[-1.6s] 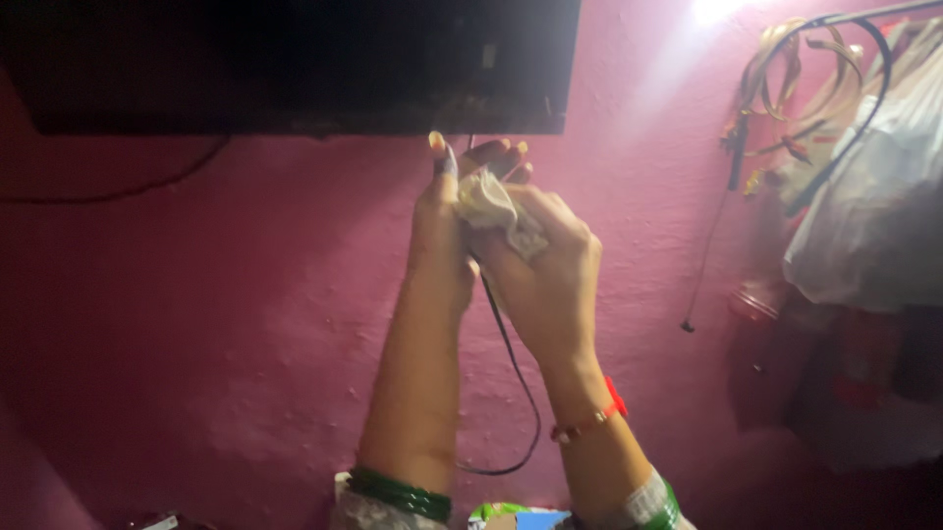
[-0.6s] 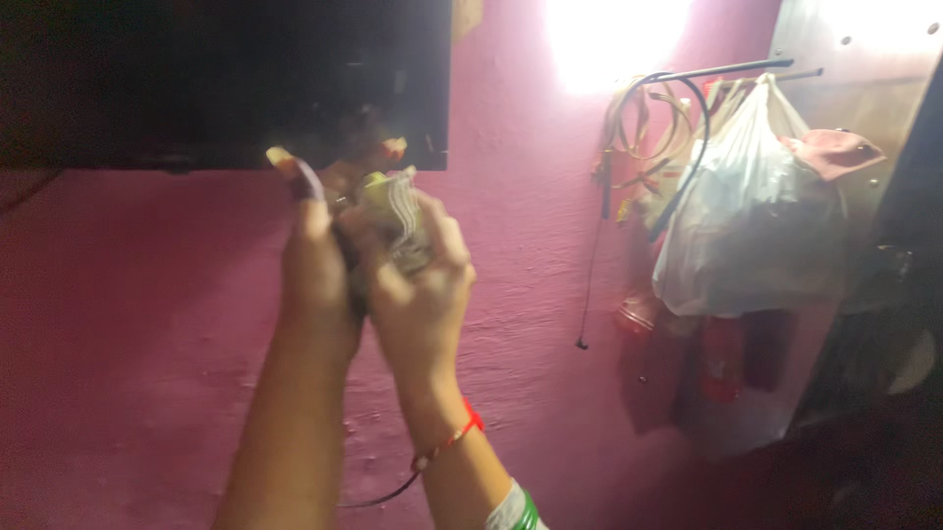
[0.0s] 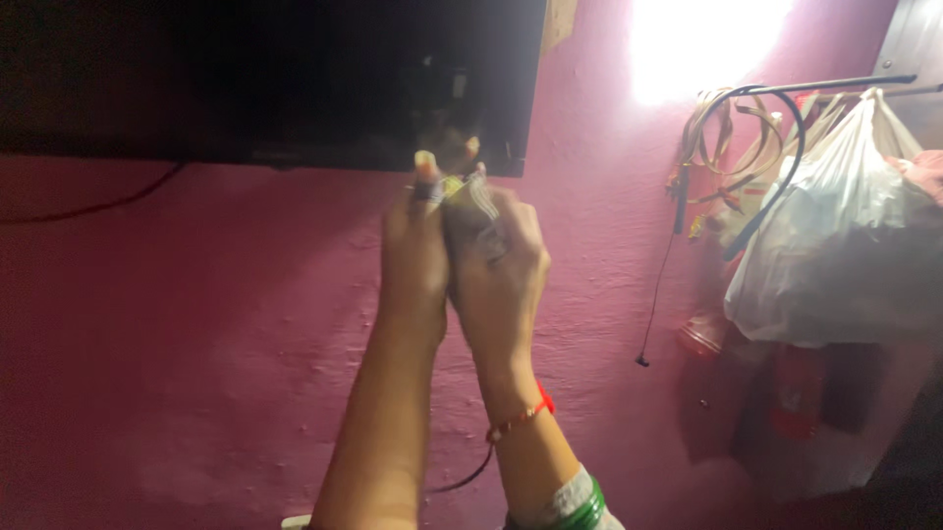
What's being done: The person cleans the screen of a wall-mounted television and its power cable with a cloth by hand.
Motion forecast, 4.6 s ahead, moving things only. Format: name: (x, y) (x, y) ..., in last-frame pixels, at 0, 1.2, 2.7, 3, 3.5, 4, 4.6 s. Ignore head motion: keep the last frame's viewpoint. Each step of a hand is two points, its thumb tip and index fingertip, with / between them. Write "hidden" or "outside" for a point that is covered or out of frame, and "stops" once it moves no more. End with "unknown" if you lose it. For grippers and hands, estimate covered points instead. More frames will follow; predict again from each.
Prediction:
pale yellow cleaning cloth: (473, 216) (461, 208) (508, 241) (500, 222) (497, 207) (498, 198) (507, 199)
black power cable with two-pin plug: (474, 474) (443, 386) (474, 230) (461, 233) (442, 424) (457, 401) (459, 403)
left hand: (428, 163)/(468, 171) (425, 162)/(454, 175) (472, 170)/(450, 202) (426, 167)/(447, 224) (426, 183)/(456, 209) (435, 183)/(473, 202) (438, 212)/(479, 240)
right hand: (466, 214)/(471, 201) (448, 204)/(445, 180) (485, 212)/(473, 211) (512, 200)/(492, 184) (498, 189)/(472, 183) (472, 177)/(475, 190) (483, 174)/(482, 172)

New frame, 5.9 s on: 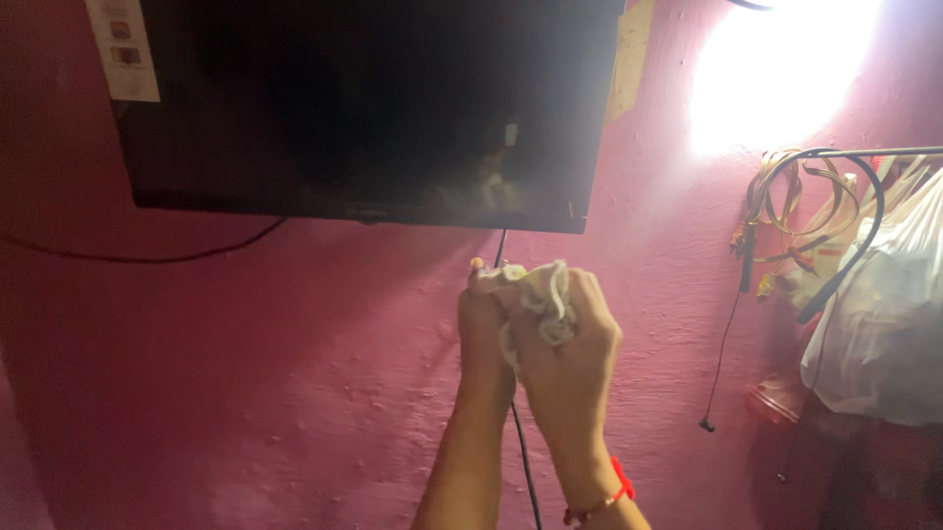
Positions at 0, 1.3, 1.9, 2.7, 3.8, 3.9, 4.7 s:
pale yellow cleaning cloth: (542, 299) (557, 309) (521, 341) (498, 417) (551, 362) (564, 331) (556, 283)
black power cable with two-pin plug: (522, 442) (549, 451) (510, 475) (472, 360) (496, 436) (490, 440) (501, 446)
left hand: (498, 266)/(530, 269) (504, 231)/(534, 247) (451, 227)/(521, 236) (462, 214)/(511, 245) (504, 244)/(526, 267) (516, 244)/(534, 263) (526, 234)/(551, 234)
right hand: (523, 297)/(523, 287) (534, 305)/(528, 298) (510, 343)/(501, 313) (483, 443)/(474, 397) (525, 356)/(517, 341) (545, 319)/(539, 306) (532, 301)/(566, 255)

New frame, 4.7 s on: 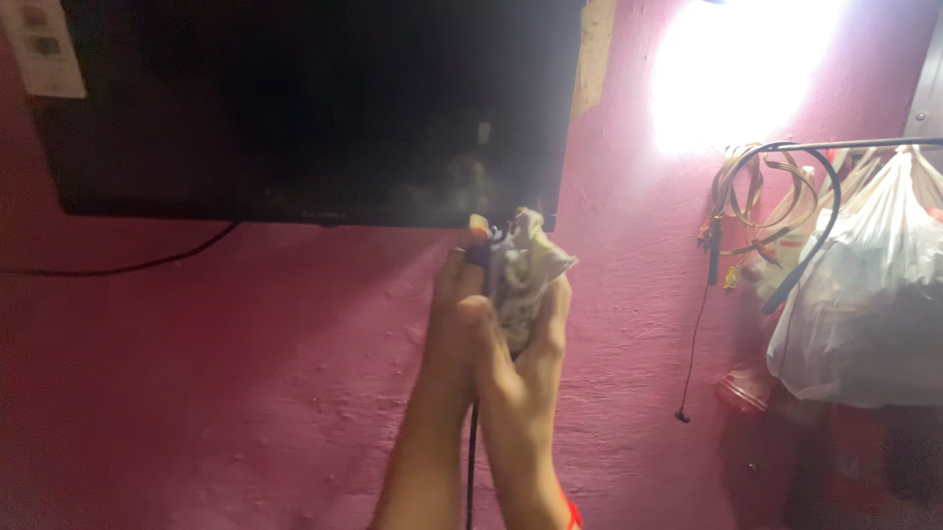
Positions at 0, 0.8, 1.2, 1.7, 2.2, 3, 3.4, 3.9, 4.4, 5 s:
pale yellow cleaning cloth: (522, 275) (510, 318) (540, 298) (537, 299) (524, 310) (561, 300) (558, 309) (561, 314) (566, 324) (574, 346)
black power cable with two-pin plug: (473, 442) (505, 448) (494, 440) (499, 441) (496, 449) (506, 444) (496, 442) (491, 438) (501, 444) (515, 426)
left hand: (491, 227)/(517, 225) (500, 223)/(521, 222) (524, 239)/(537, 240) (528, 240)/(545, 236) (521, 247)/(535, 243) (537, 258)/(559, 266) (525, 265)/(553, 244) (539, 269)/(553, 262) (543, 279)/(564, 263) (554, 293)/(530, 275)
right hand: (498, 295)/(531, 247) (521, 331)/(526, 280) (534, 303)/(546, 270) (528, 299)/(542, 266) (516, 326)/(525, 282) (559, 292)/(565, 277) (552, 312)/(557, 286) (532, 318)/(547, 289) (536, 326)/(547, 299) (574, 320)/(580, 314)

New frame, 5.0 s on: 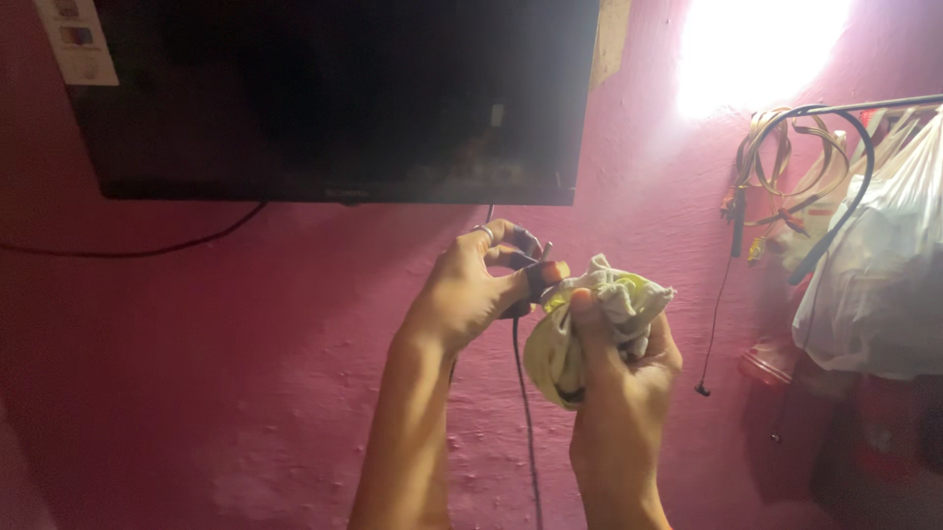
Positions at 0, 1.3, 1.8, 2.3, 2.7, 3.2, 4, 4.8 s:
pale yellow cleaning cloth: (586, 324) (600, 327) (603, 333) (611, 342) (610, 342) (615, 338) (590, 350) (595, 355)
black power cable with two-pin plug: (526, 405) (529, 410) (530, 410) (531, 418) (536, 421) (560, 436) stops
left hand: (566, 269)/(540, 252) (564, 283)/(583, 259) (568, 283)/(577, 264) (591, 283)/(595, 262) (591, 287)/(597, 263) (605, 289)/(582, 269) (613, 295)/(585, 271) (597, 296)/(578, 275)
right hand: (587, 296)/(593, 291) (618, 278)/(609, 275) (626, 280)/(612, 278) (640, 297)/(629, 295) (642, 298)/(642, 292) (646, 299)/(639, 288) (608, 307)/(625, 267) (620, 292)/(620, 276)

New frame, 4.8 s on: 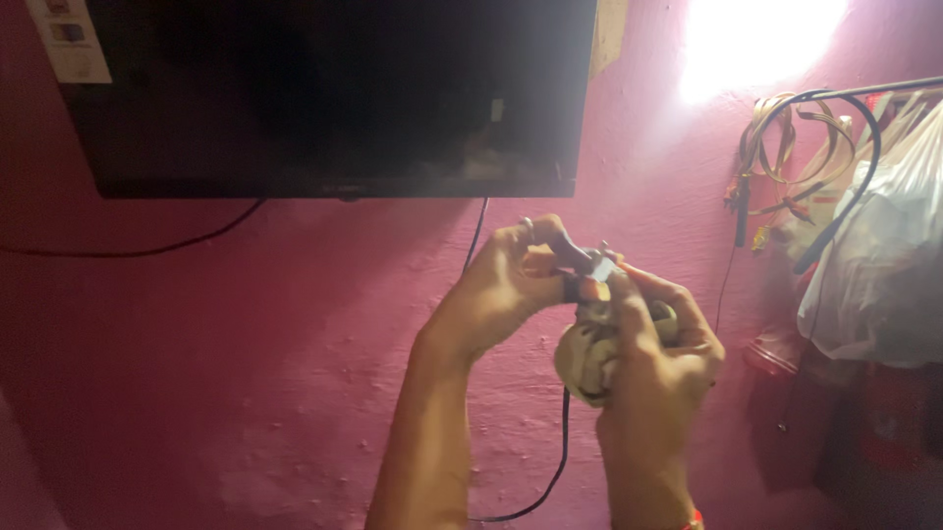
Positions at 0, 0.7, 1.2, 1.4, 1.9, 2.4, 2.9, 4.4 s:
pale yellow cleaning cloth: (597, 346) (587, 345) (589, 345) (579, 345) (587, 341) (584, 352) (588, 350) (576, 352)
black power cable with two-pin plug: (564, 434) (548, 427) (550, 423) (531, 426) (541, 428) stops
left hand: (598, 287)/(578, 266) (595, 280)/(574, 269) (595, 284)/(571, 270) (592, 279)/(575, 269) (586, 279)/(569, 253) (594, 285)/(581, 269) (586, 298)/(570, 273) (574, 290)/(567, 265)
right hand: (622, 282)/(621, 266) (597, 288)/(612, 287) (607, 287)/(621, 281) (604, 299)/(617, 288) (592, 305)/(613, 296) (597, 305)/(614, 297) (605, 310)/(611, 291) (593, 297)/(596, 289)

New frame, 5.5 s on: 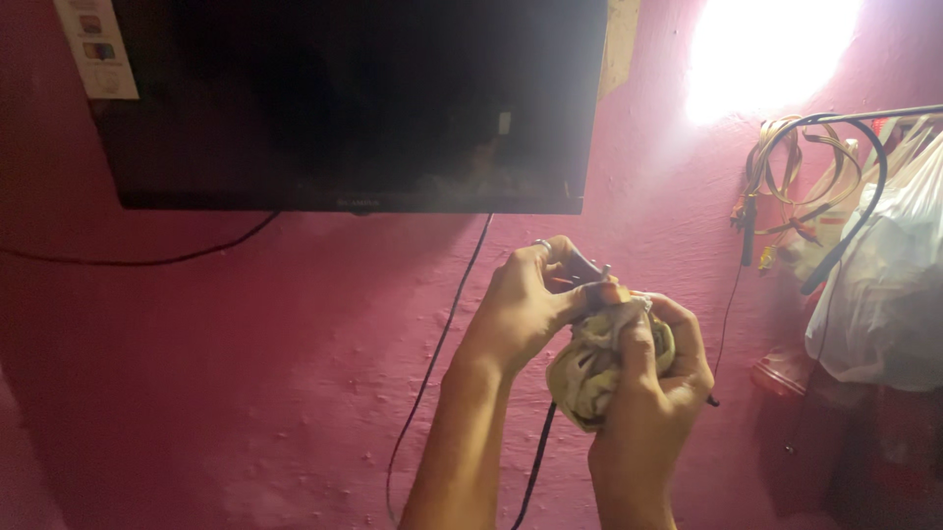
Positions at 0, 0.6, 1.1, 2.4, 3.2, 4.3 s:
pale yellow cleaning cloth: (600, 365) (618, 367) (621, 369) (611, 389) (603, 389) (617, 389)
black power cable with two-pin plug: (541, 445) (575, 453) (529, 421) (483, 401) (476, 405) (466, 392)
left hand: (621, 290)/(592, 283) (634, 294)/(621, 268) (607, 297)/(590, 284) (593, 346)/(597, 333) (582, 344)/(596, 327) (579, 303)/(586, 319)
right hand: (635, 321)/(636, 304) (659, 322)/(664, 309) (666, 310)/(668, 299) (619, 333)/(620, 324) (609, 332)/(606, 333) (632, 329)/(639, 316)

